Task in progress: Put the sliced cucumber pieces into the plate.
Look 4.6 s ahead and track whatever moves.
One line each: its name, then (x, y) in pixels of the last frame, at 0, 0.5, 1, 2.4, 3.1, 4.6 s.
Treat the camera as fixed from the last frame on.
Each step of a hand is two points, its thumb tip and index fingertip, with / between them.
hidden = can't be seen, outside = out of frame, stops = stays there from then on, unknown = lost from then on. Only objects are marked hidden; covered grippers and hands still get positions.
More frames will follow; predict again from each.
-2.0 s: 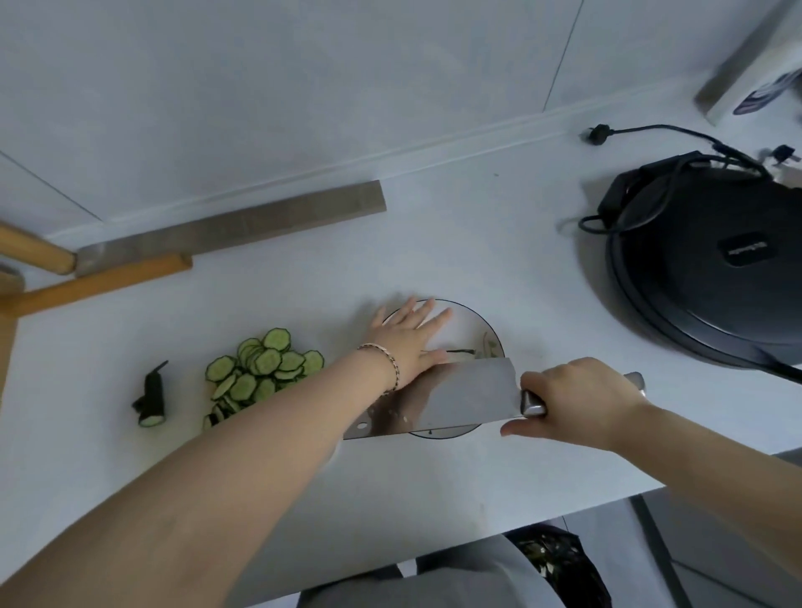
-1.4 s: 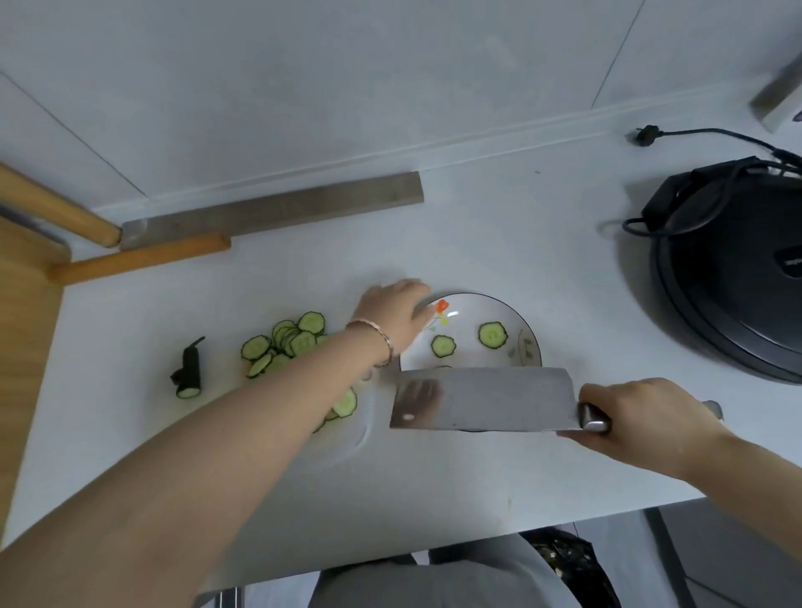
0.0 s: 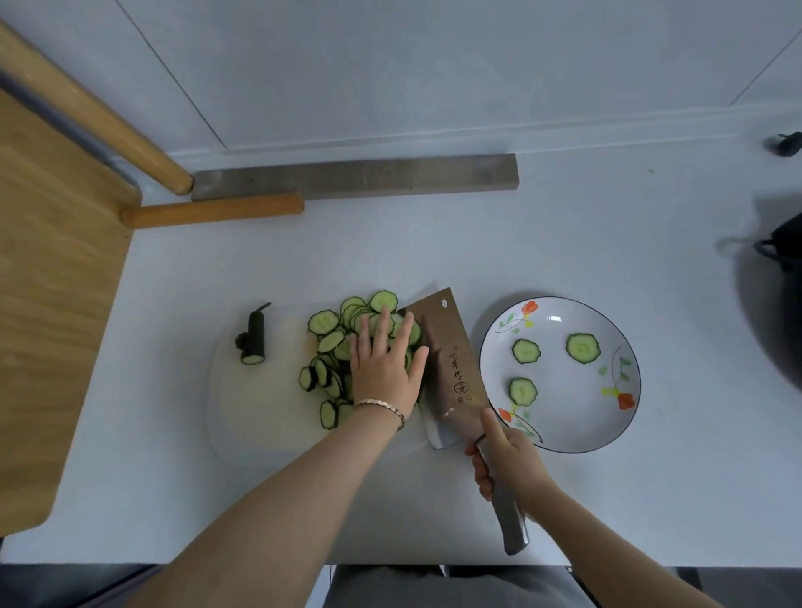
steel cleaver: (452, 376) (448, 388) (428, 402) (673, 400) (507, 406) (410, 431)
bunch of cucumber slices: (399, 349) (395, 348) (389, 351) (554, 395) (556, 373) (556, 373)
bunch of cucumber slices: (328, 381) (328, 381) (328, 381) (328, 381) (343, 389) (351, 392)
left hand: (423, 346)/(408, 313) (408, 341)/(390, 309) (411, 347)/(396, 315) (582, 371)/(575, 368) (412, 445)/(381, 363) (368, 386)/(350, 353)
right hand: (481, 408)/(470, 457) (478, 417)/(468, 467) (454, 416)/(449, 472) (733, 442)/(733, 519) (547, 442)/(540, 502) (435, 467)/(417, 519)

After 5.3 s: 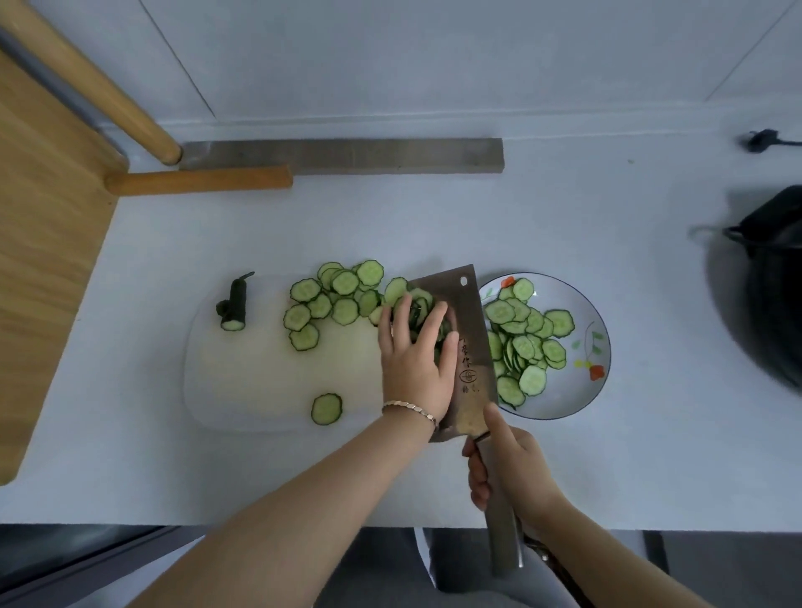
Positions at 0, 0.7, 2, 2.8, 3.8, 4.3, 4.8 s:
steel cleaver: (465, 370) (647, 364) (483, 302) (406, 321) (403, 327) (422, 353) (392, 346)
bunch of cucumber slices: (424, 323) (598, 342) hidden hidden hidden hidden hidden
bunch of cucumber slices: (336, 296) (336, 296) (351, 292) (341, 311) (331, 317) stops
left hand: (451, 330)/(443, 305) (610, 344)/(593, 310) (338, 303)/(320, 275) (344, 287)/(346, 278) (310, 311)/(304, 287) (338, 317)/(319, 284) (348, 325)/(331, 291)
right hand: (481, 401)/(466, 456) (681, 398)/(670, 460) (517, 326)/(525, 385) (435, 355)/(451, 399) (432, 362)/(445, 405) (447, 388)/(428, 430) (416, 373)/(399, 415)

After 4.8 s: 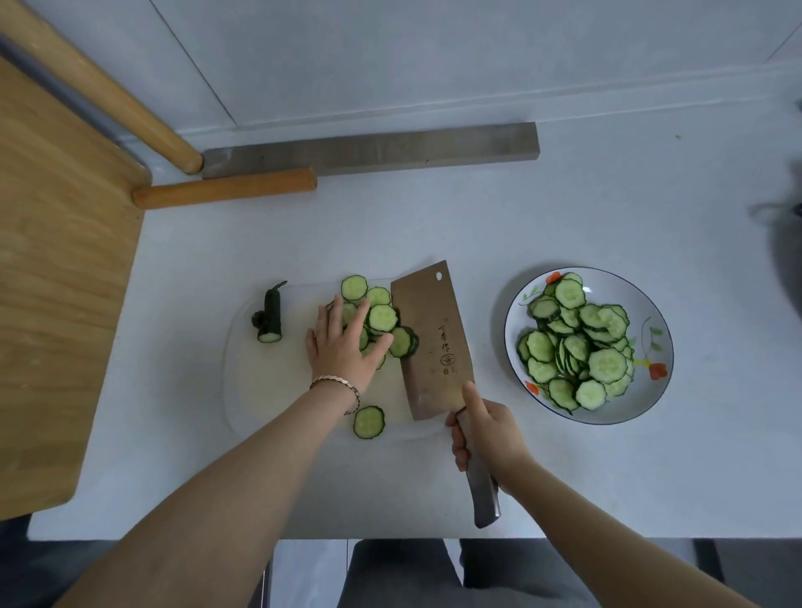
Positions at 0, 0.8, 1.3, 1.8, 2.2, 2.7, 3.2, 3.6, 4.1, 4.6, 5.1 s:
steel cleaver: (436, 353) (435, 344) (398, 349) (427, 346) (612, 352) (686, 359) (739, 325) (633, 333) (439, 391) (421, 393) (428, 359)
bunch of cucumber slices: (373, 323) (366, 323) (360, 329) (399, 304) (578, 308) (640, 335) (604, 352) (579, 347) stops
three cucumber slices: hidden hidden hidden (340, 372) (340, 372) (340, 372) (340, 372) (340, 372) (344, 385) (379, 359) (403, 315)
left hand: (386, 331)/(366, 297) (359, 315)/(343, 296) (375, 317)/(348, 294) (422, 297)/(398, 270) (614, 303)/(575, 265) (677, 357)/(683, 311) (625, 341)/(618, 336) (473, 339)/(477, 319) (352, 435)/(338, 347) (376, 380)/(355, 357) (346, 311)/(345, 300)
right hand: (463, 381)/(449, 426) (465, 373)/(457, 417) (422, 379)/(413, 425) (446, 374)/(440, 424) (643, 385)/(639, 446) (725, 387)/(722, 450) outside/(792, 440) (692, 375)/(685, 442) (480, 417)/(485, 469) (451, 425)/(444, 474) (459, 386)/(452, 431)

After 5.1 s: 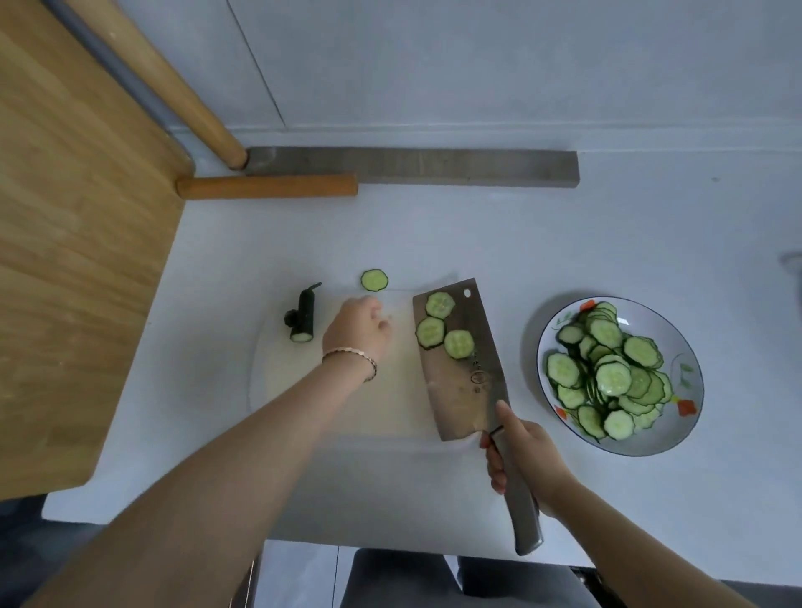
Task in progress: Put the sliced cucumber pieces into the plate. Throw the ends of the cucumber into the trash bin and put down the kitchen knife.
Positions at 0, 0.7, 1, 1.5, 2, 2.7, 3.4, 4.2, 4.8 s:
steel cleaver: (462, 372) (507, 343) (590, 376) (736, 433) (784, 411) (503, 341) (377, 359) (449, 382) outside
dark green cucumber ends: (302, 316) (302, 316) (302, 316) (302, 316) (302, 316) (302, 316) (307, 310) (434, 327) outside
three cucumber slices: (442, 327) (482, 297) (580, 337) (692, 387) hidden hidden hidden hidden hidden
single cucumber slice: (373, 280) (460, 276) (564, 324) hidden hidden hidden hidden hidden hidden
left hand: (383, 318)/(381, 306) (463, 277)/(463, 264) (578, 328)/(574, 301) (717, 402)/(686, 375) (663, 371)/(656, 354) (351, 331)/(345, 327) (310, 316)/(308, 290) (440, 344)/(443, 301) outside
right hand: (492, 402)/(483, 447) (540, 370)/(539, 417) (627, 407)/(624, 466) (785, 475)/(778, 544) outside (526, 392)/(532, 426) (382, 400)/(377, 430) (445, 436)/(436, 476) outside

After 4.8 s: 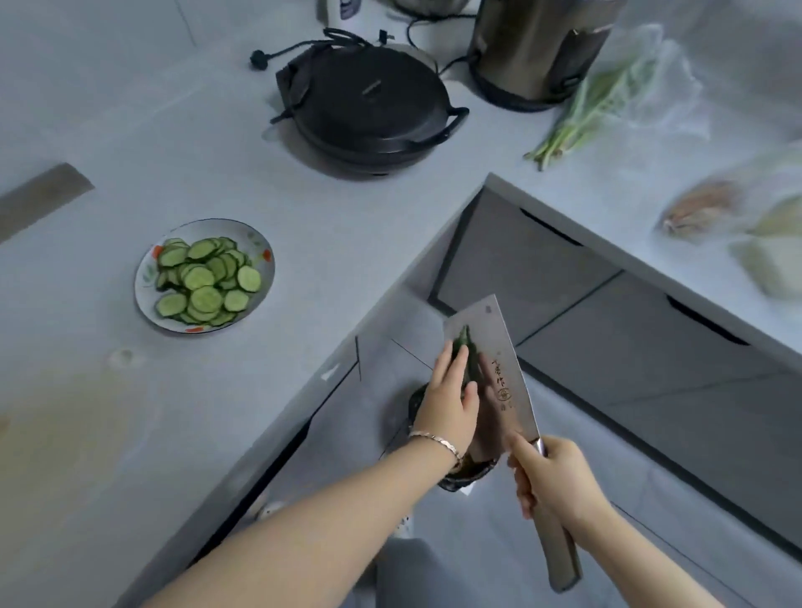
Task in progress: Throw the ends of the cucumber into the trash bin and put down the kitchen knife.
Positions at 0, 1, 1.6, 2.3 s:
steel cleaver: (496, 382) (568, 360) (307, 236) outside
left hand: (473, 378)/(468, 341) (476, 397)/(482, 397) (213, 335)/(224, 329) outside
right hand: (512, 440)/(519, 471) (583, 404)/(582, 427) (365, 272)/(391, 276) (10, 230)/(26, 213)

